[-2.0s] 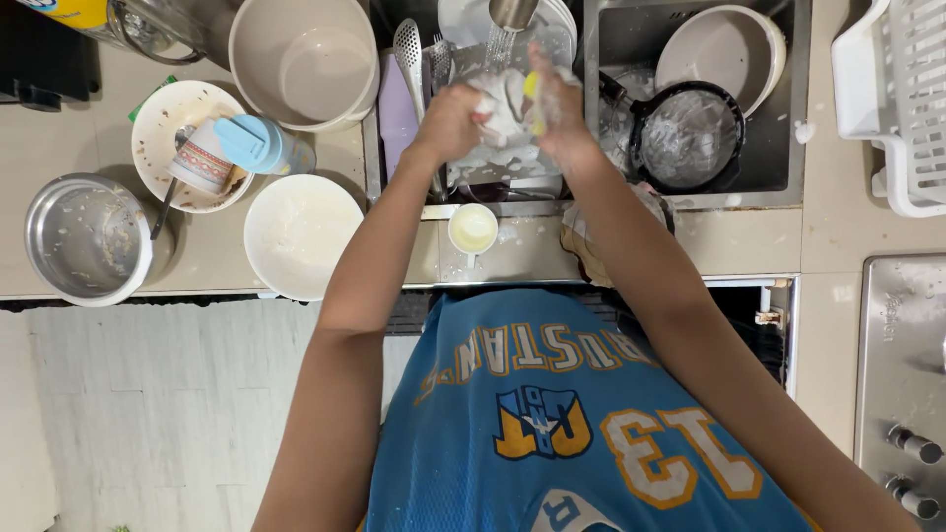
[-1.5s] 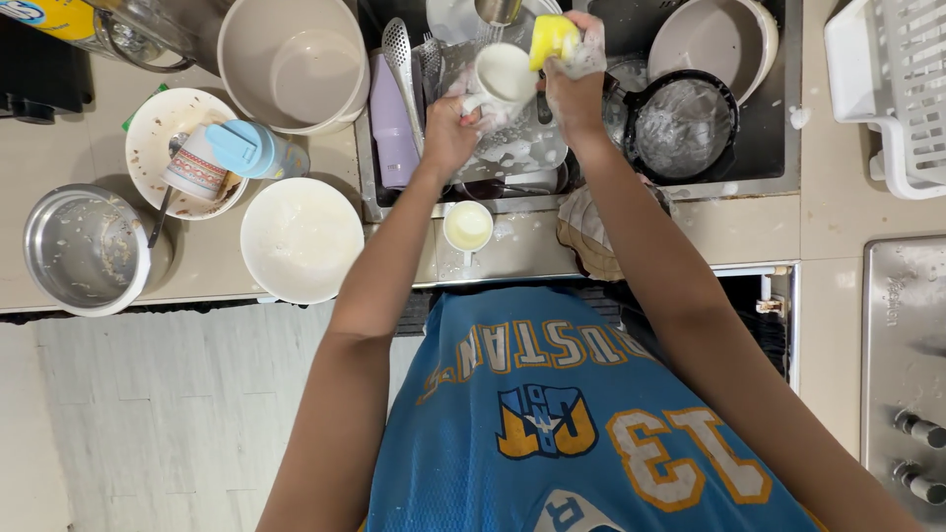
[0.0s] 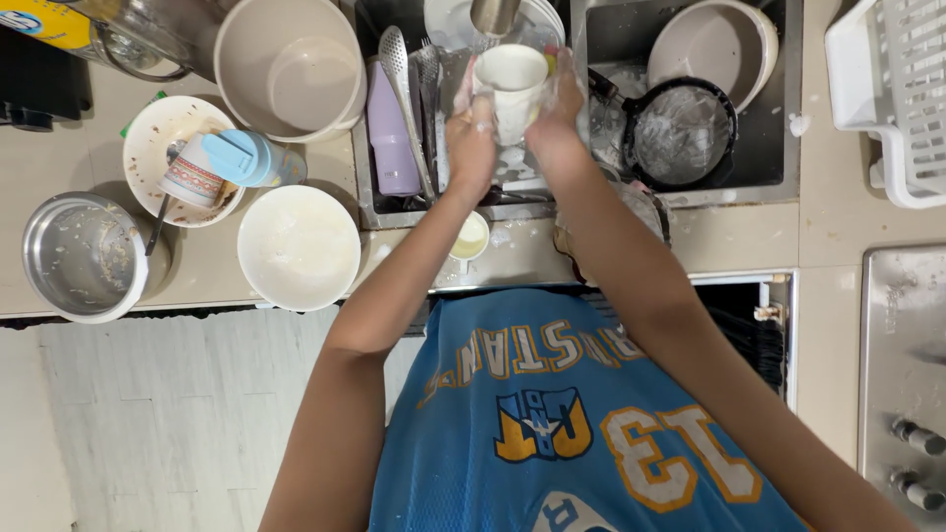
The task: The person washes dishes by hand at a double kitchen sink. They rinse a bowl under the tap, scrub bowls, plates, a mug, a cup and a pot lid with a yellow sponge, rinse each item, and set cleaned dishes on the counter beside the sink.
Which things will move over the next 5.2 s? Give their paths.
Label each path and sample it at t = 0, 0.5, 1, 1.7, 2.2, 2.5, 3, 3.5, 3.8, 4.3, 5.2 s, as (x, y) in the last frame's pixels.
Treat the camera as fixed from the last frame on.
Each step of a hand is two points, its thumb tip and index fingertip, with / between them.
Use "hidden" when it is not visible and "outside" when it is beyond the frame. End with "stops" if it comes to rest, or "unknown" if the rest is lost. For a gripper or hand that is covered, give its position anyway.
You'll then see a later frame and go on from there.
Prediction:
white mug with black print: (510, 89) (506, 91) (494, 106) (496, 102) (487, 62) (507, 62) (476, 55) (492, 69) (517, 103) (527, 101) (521, 93)
yellow sponge: (551, 66) (537, 127) (539, 108) (545, 105) (572, 75) (596, 80) (583, 63) (573, 46) (565, 96) (599, 85) (564, 75)
steel faucet spout: (495, 15) (495, 15) (495, 15) (495, 15) (495, 15) (506, 19) (523, 27) (539, 34) stops
left hand: (489, 90)/(475, 64) (474, 83)/(488, 85) (480, 102)/(501, 94) (524, 147)/(485, 78) (513, 100)/(470, 39) (527, 73)/(475, 14) (503, 74)/(457, 25) (523, 104)/(486, 33) (521, 79)/(502, 72) (535, 105)/(519, 84) (476, 72)/(492, 65)
right hand: (561, 49)/(549, 34) (545, 63)/(521, 62) (534, 53)/(529, 50) (547, 54)/(539, 51) (570, 56)/(585, 44) (596, 72)/(597, 53) (584, 49)/(586, 41) (581, 9)/(576, 15) (570, 60)/(565, 59) (582, 46)/(565, 64) (535, 84)/(540, 62)

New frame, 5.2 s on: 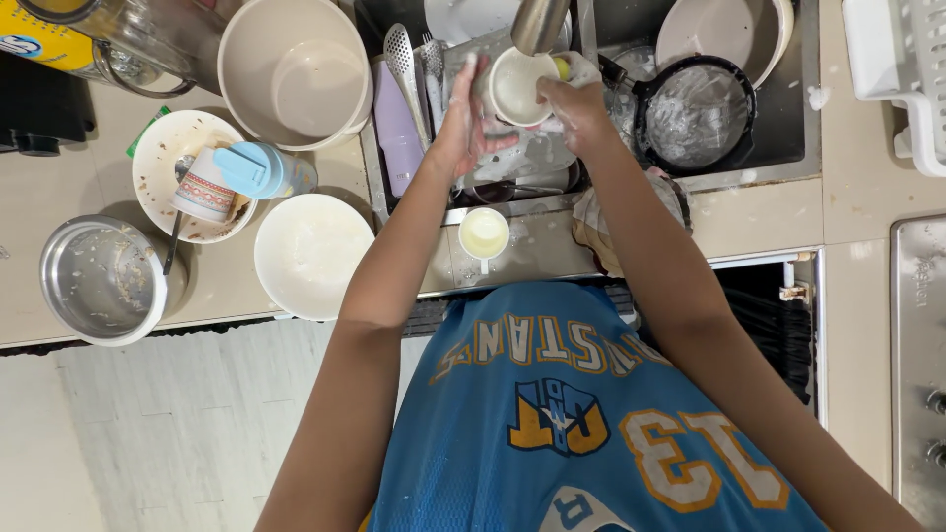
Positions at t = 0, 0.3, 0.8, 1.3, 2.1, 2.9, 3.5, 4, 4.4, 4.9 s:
white mug with black print: (522, 87) (495, 102) (443, 68) (444, 108) (463, 126) (457, 141) (479, 152) (579, 109) (743, 107) (847, 142)
yellow sponge: (565, 68) (561, 70) (489, 122) (475, 149) hidden hidden (512, 94) (613, 60) (795, 83) outside
left hand: (476, 68)/(491, 61) (452, 68)/(498, 75) (454, 68)/(396, 36) (435, 101)/(416, 101) (467, 100)/(458, 97) (440, 80)/(459, 103) (496, 146)/(472, 129) (569, 139)/(535, 127) (728, 96)/(711, 119) (820, 135)/(822, 141)
right hand: (535, 78)/(540, 56) (533, 64)/(542, 65) (511, 99)/(479, 90) (433, 125)/(427, 114) (467, 61)/(437, 105) (438, 143)/(446, 142) (515, 57)/(511, 73) (608, 50)/(611, 49) (807, 46)/(781, 78) outside/(937, 110)

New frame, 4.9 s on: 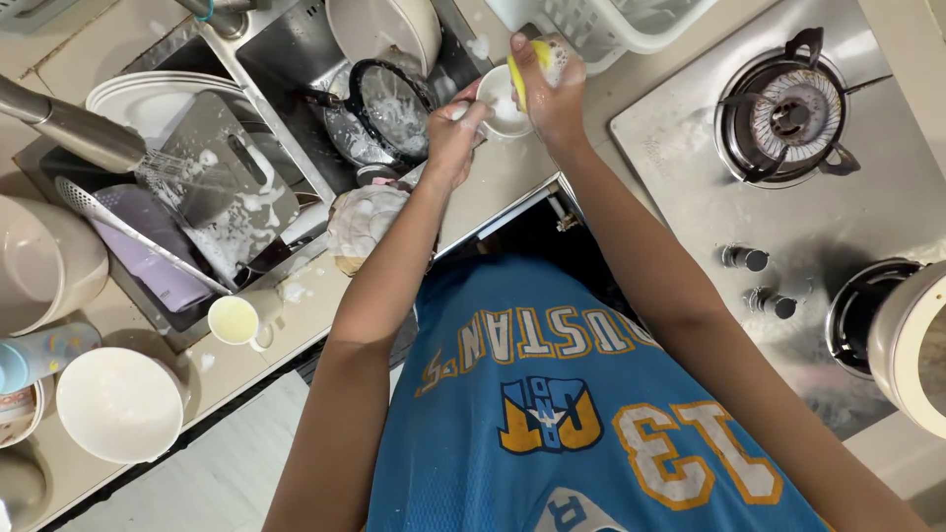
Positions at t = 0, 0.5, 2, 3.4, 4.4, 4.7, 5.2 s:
white mug with black print: (504, 103) (551, 94) (551, 94) (546, 102) (348, 169) (297, 164) (326, 184)
yellow sponge: (532, 68) (506, 22) outside hidden (351, 126) (317, 115) (349, 179)
left hand: (486, 105)/(491, 109) (503, 79)/(489, 88) outside (523, 155)/(529, 143) (357, 195)/(315, 211) (322, 191)/(285, 217) (341, 215)/(329, 211)
right hand: (521, 41)/(520, 61) outside outside (501, 131)/(526, 123) (324, 96)/(346, 118) (318, 82)/(312, 96) (274, 119)/(291, 173)

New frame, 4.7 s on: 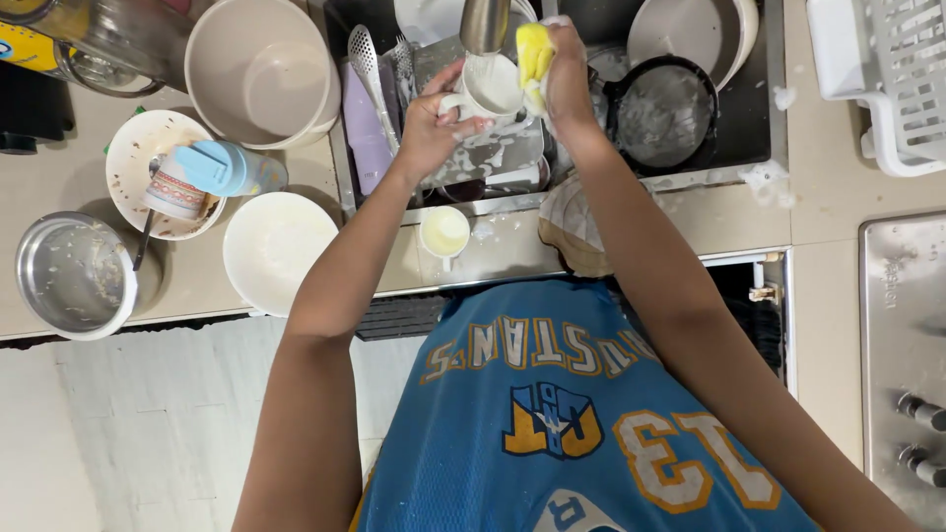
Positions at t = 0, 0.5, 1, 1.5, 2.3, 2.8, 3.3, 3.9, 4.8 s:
white mug with black print: (486, 90) (507, 124) (550, 96) (603, 97) (594, 52) (588, 110) (573, 122) (572, 113) (586, 87)
yellow sponge: (534, 56) (520, 129) (603, 62) (618, 64) (644, 66) (643, 76) (634, 71) (622, 64) (642, 70)
left hand: (489, 127)/(445, 132) (495, 157)/(488, 148) (556, 52)/(563, 54) (586, 125)/(605, 115) (588, 75)/(574, 48) (568, 73)/(583, 77) (580, 75)/(596, 94) (576, 81)/(572, 106) (634, 89)/(546, 57)
right hand: (557, 27)/(541, 37) (498, 38)/(471, 96) (619, 35)/(601, 57) (643, 13)/(605, 40) (652, 52)/(661, 27) (648, 44)/(627, 59) (578, 122)/(585, 124) (592, 50)/(587, 57) (647, 50)/(625, 47)

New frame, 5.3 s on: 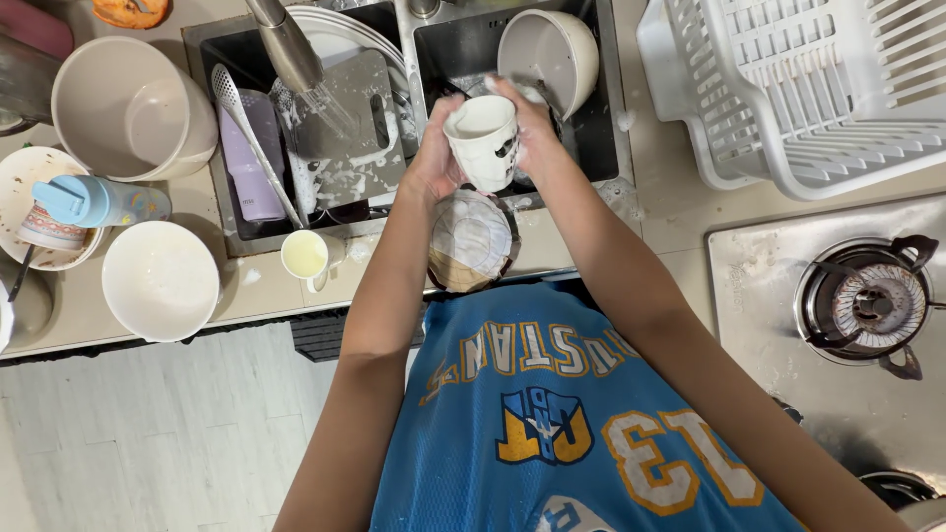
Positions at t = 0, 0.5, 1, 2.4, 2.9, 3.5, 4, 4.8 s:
white mug with black print: (485, 142) (415, 136) (347, 198) (241, 254) (176, 304) (16, 377) (52, 350) outside
yellow sponge: (527, 85) (510, 76) hidden (414, 155) (306, 203) (275, 212) (310, 224) (314, 201)
left hand: (454, 97)/(498, 114) (467, 158)/(434, 100) (415, 194)/(428, 127) (386, 207)/(328, 136) (358, 229)/(305, 183) (274, 262)/(183, 231) (286, 266)/(226, 241) (268, 263)/(228, 251)
right hand: (498, 79)/(494, 85) (475, 75)/(481, 69) (408, 89)/(391, 132) (377, 145)/(401, 141) (284, 253)/(300, 226) (225, 218)/(256, 212) (274, 219)/(300, 205) (301, 215)/(305, 187)

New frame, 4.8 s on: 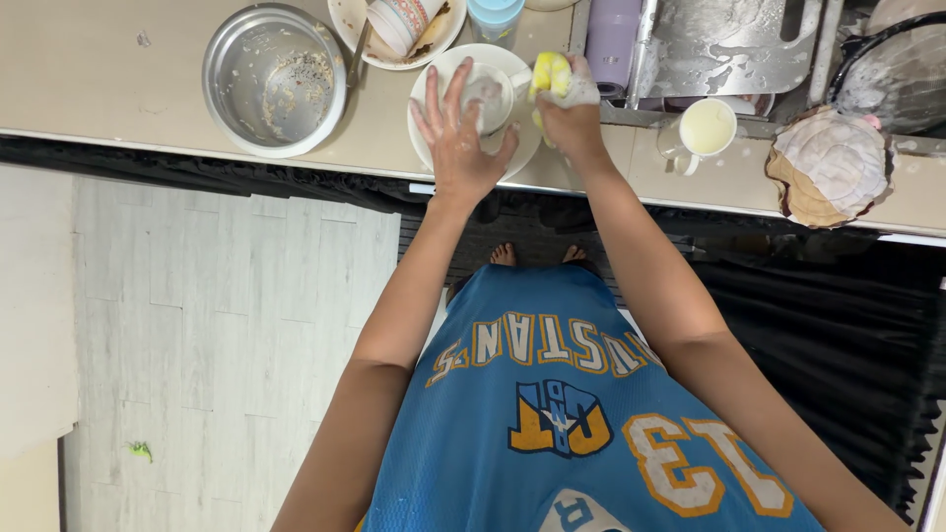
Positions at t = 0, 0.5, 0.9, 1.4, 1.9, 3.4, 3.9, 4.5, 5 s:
yellow sponge: (554, 83) (585, 66) (618, 73) (621, 98) (644, 79) (646, 7) (713, 9) outside (616, 37)
small pale yellow cup: (705, 129) (705, 129) (627, 103) (620, 92) (660, 20) outside outside outside outside
left hand: (509, 130)/(489, 104) (574, 119)/(570, 43) (586, 154)/(577, 87) (596, 141)/(600, 98) (613, 78)/(632, 12) (631, 72)/(624, 29) (671, 27)/outside (642, 16)/outside (623, 69)/(647, 4)
right hand: (537, 94)/(550, 66) (600, 47)/(601, 39) (602, 86)/(615, 61) (583, 116)/(586, 101) (633, 10)/(625, 33) outside outside outside (585, 73)/(588, 60)

